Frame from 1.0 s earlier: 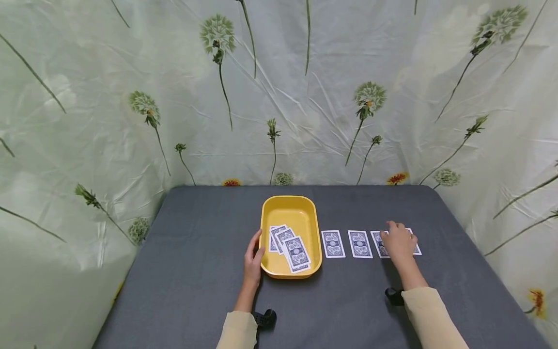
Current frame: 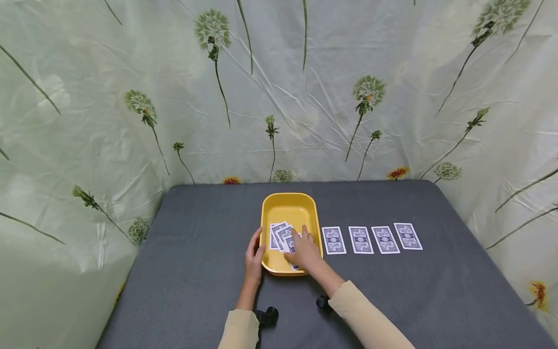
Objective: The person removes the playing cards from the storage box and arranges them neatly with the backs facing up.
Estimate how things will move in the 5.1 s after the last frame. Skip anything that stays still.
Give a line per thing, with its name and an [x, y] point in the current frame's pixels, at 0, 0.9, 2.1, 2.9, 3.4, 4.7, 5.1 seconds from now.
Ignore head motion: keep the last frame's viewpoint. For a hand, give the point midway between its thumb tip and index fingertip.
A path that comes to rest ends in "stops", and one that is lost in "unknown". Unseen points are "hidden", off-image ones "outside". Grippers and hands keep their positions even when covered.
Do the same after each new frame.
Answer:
blue-backed playing card: [296, 248] [294, 251] [292, 244] [291, 248] [358, 209] [428, 233] [430, 235]
right hand: [286, 243] [290, 254] [285, 256] [286, 249] [354, 213] [431, 229] [368, 199]

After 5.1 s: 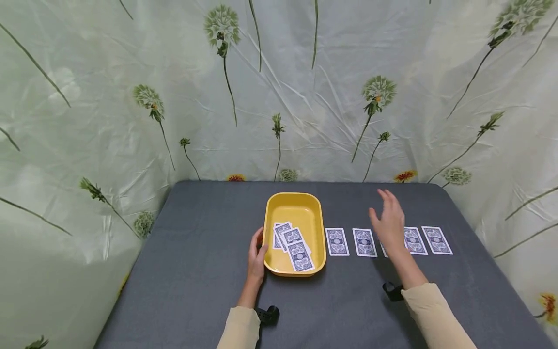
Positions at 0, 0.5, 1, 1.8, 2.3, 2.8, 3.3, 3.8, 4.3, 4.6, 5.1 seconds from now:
blue-backed playing card: [300, 257] [300, 257] [298, 255] [297, 256] [297, 257] [297, 252] [320, 233] [347, 268] [342, 283] stops
right hand: [374, 201] [293, 243] [291, 257] [290, 260] [289, 262] [286, 252] [311, 235] [339, 268] [337, 286] [334, 288] [307, 238]

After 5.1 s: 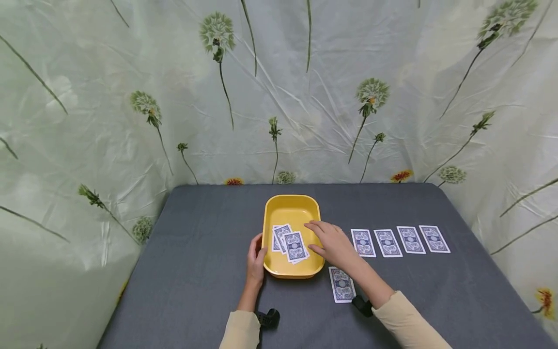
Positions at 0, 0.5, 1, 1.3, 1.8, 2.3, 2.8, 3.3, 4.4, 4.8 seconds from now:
blue-backed playing card: [295, 245] [295, 245] [294, 247] [294, 247] [294, 246] [295, 248] [295, 251] [297, 239] [368, 281] [369, 282]
right hand: [305, 239] [289, 250] [290, 252] [291, 252] [292, 253] [289, 252] [287, 255] [290, 239] [364, 286] [363, 287]

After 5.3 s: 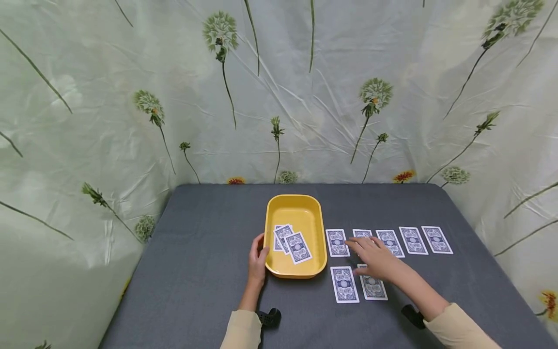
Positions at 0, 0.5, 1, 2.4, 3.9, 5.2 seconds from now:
blue-backed playing card: [298, 247] [298, 247] [296, 247] [298, 248] [335, 222] [395, 277]
right hand: [347, 259] [301, 237] [290, 247] [290, 251] [328, 224] [392, 283]

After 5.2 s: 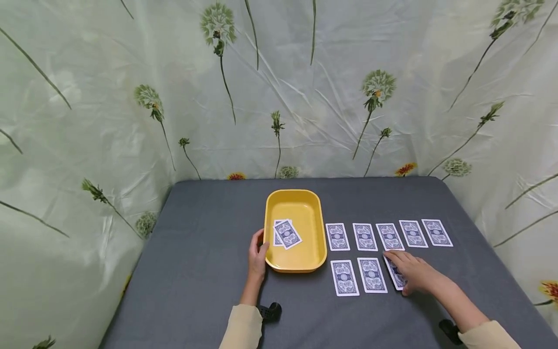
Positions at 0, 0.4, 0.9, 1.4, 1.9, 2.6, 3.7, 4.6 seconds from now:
right hand: [394, 278] [393, 282] [390, 275] [340, 229] [289, 222] [285, 239] stops

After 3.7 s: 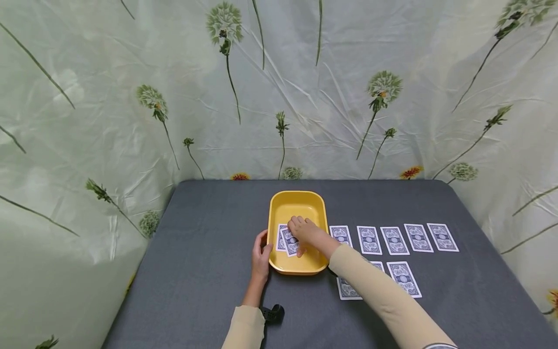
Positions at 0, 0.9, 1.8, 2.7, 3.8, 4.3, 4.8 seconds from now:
blue-backed playing card: [292, 240] [293, 241] [295, 244] [388, 237] [429, 277] stops
right hand: [290, 244] [289, 242] [286, 249] [383, 240] [412, 271] [354, 222] [303, 207]

